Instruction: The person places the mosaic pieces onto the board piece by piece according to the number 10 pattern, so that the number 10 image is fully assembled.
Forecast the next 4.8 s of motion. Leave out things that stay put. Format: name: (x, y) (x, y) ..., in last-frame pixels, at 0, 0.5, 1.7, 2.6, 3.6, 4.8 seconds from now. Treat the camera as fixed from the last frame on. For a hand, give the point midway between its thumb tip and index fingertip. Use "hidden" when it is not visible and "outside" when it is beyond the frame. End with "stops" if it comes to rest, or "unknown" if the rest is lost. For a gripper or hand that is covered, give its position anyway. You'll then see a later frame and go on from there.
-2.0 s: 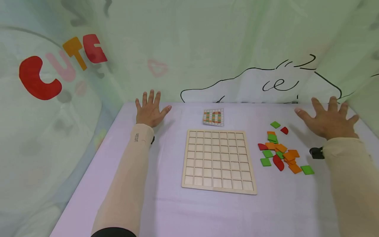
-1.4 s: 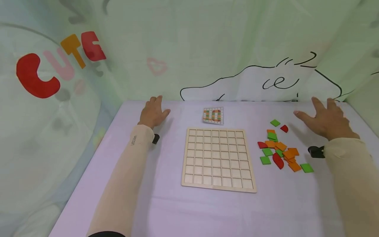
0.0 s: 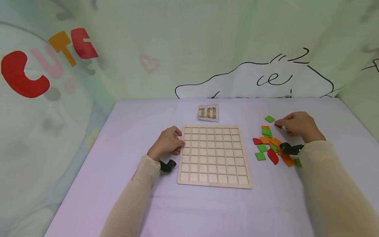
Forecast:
red quarter-circle tile: (278, 125) hidden (227, 136) stops
right hand: (289, 125) (287, 126) (236, 134) (235, 135) (276, 127) (271, 129)

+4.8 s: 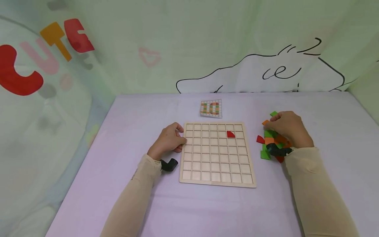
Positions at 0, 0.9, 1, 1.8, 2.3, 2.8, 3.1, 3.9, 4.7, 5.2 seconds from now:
orange square tile: (266, 123) (251, 117) (244, 120) (223, 131) (222, 134) stops
red quarter-circle tile: (260, 140) (260, 140) (260, 140) (260, 140) (260, 140) (260, 140) (260, 140) (260, 140) (254, 137) (246, 130)
right hand: (277, 125) (261, 115) (254, 116) (233, 129) (231, 130) (231, 130) (231, 130) (263, 132) (263, 140) (254, 129)

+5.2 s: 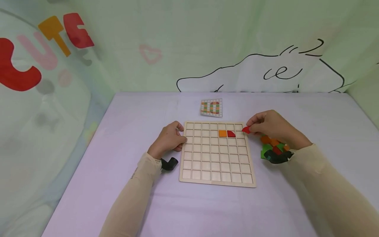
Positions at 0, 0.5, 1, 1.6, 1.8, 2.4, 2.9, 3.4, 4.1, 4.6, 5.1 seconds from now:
red quarter-circle tile: (246, 130) (223, 131) (215, 132) stops
green square tile: (275, 115) (275, 115) (275, 115) (275, 115) (275, 115) (275, 115) (275, 115) (275, 115) (275, 115) (272, 117) (263, 115)
right hand: (255, 129) (233, 127) (225, 128) (224, 129) (224, 129) (223, 131) (223, 130) (240, 123) (286, 115) (283, 117) (273, 112)

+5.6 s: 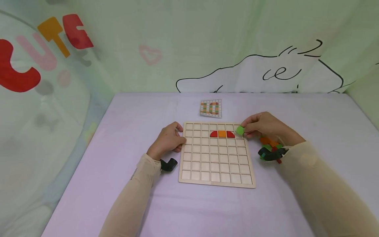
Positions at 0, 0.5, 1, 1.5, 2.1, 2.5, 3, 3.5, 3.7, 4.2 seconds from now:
green square tile: (240, 131) (234, 139) (232, 142) stops
green square tile: (263, 132) (263, 132) (263, 132) (263, 132) (263, 132) (263, 132) (261, 132) (243, 132) (232, 135) (217, 138)
right hand: (250, 128) (243, 136) (241, 138) (241, 138) (256, 124) (272, 128) (269, 131) (252, 128) (242, 132) (228, 134)

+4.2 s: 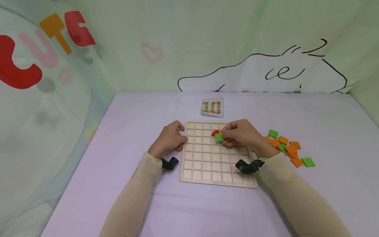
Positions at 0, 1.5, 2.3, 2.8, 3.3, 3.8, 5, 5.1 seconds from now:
orange square tile: (291, 149) (291, 149) (291, 149) (287, 150) (277, 141) (246, 147) (234, 148) (234, 148)
right hand: (230, 134) (235, 135) (298, 145) (296, 149) (287, 139) (256, 145) (245, 145) (245, 145)

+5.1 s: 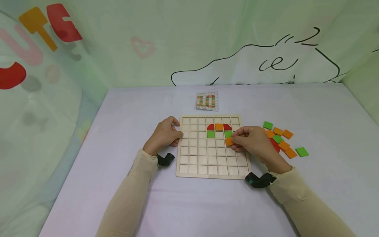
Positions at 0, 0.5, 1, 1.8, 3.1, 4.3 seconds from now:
orange square tile: (284, 146) (284, 146) (284, 146) (282, 143) (216, 140) (212, 142)
right hand: (240, 138) (241, 139) (285, 138) (291, 142) (226, 136) (222, 139)

